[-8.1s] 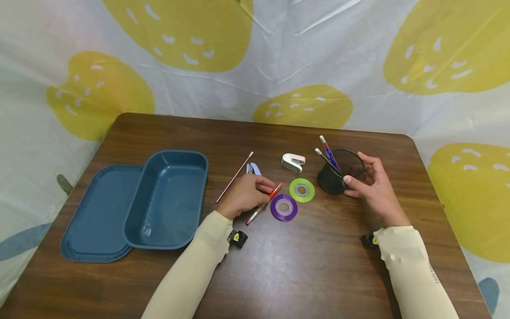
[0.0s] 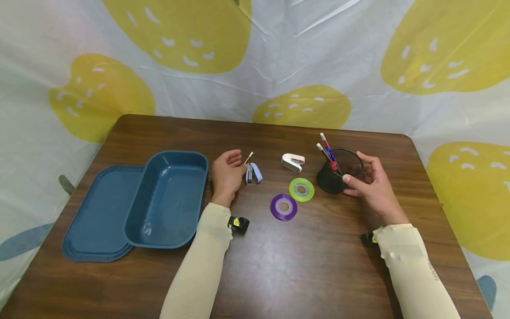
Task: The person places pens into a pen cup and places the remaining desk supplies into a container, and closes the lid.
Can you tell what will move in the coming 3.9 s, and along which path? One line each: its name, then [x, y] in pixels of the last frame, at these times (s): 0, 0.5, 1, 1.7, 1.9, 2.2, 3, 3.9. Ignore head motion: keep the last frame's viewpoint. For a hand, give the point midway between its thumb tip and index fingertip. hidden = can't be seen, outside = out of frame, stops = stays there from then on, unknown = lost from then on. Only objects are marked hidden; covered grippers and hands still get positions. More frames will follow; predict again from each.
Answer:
red striped pencil with white eraser: [243, 165] [242, 173] [241, 182] [241, 183] [242, 183] [242, 183] [248, 179] [262, 170]
left hand: [248, 159] [246, 165] [248, 169] [247, 167] [248, 167] [248, 167] [252, 162] [265, 154]

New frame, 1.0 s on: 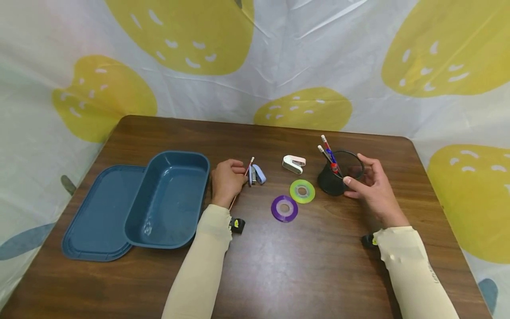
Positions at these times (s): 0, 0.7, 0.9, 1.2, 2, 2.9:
red striped pencil with white eraser: [242, 183] [242, 184] [243, 184] [243, 184] [249, 180] [263, 172]
left hand: [249, 170] [248, 169] [249, 168] [249, 168] [253, 163] [266, 156]

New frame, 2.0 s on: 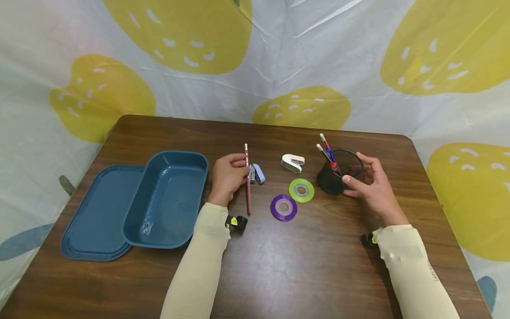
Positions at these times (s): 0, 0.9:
red striped pencil with white eraser: [248, 179] [262, 171]
left hand: [252, 162] [265, 155]

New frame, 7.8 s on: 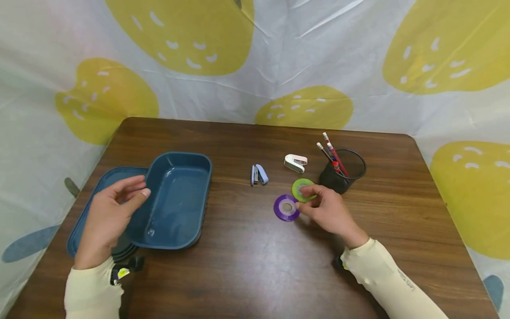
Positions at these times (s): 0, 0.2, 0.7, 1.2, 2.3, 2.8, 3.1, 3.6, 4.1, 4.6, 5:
purple tape roll: [287, 207] [287, 207] [286, 208] [286, 208] [285, 212] [285, 214] [288, 214] [286, 214] [281, 209] [266, 201] [257, 197]
left hand: [156, 181] [151, 184] [151, 188] stops
right hand: [299, 198] [297, 199] [295, 202] [294, 202] [290, 205] [291, 204] [291, 204] [291, 205] [285, 200] [269, 193] [260, 189]

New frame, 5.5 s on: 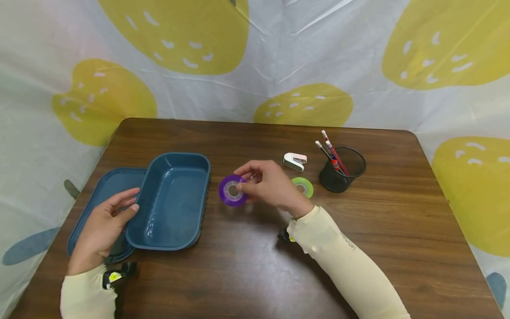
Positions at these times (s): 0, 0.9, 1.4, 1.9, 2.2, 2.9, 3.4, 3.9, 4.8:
purple tape roll: [233, 191] [190, 201] [184, 217] [187, 218] [181, 216] [175, 216] stops
right hand: [240, 181] [197, 192] [190, 206] [189, 207] [189, 205] [198, 196] [216, 188] [234, 178] [259, 169]

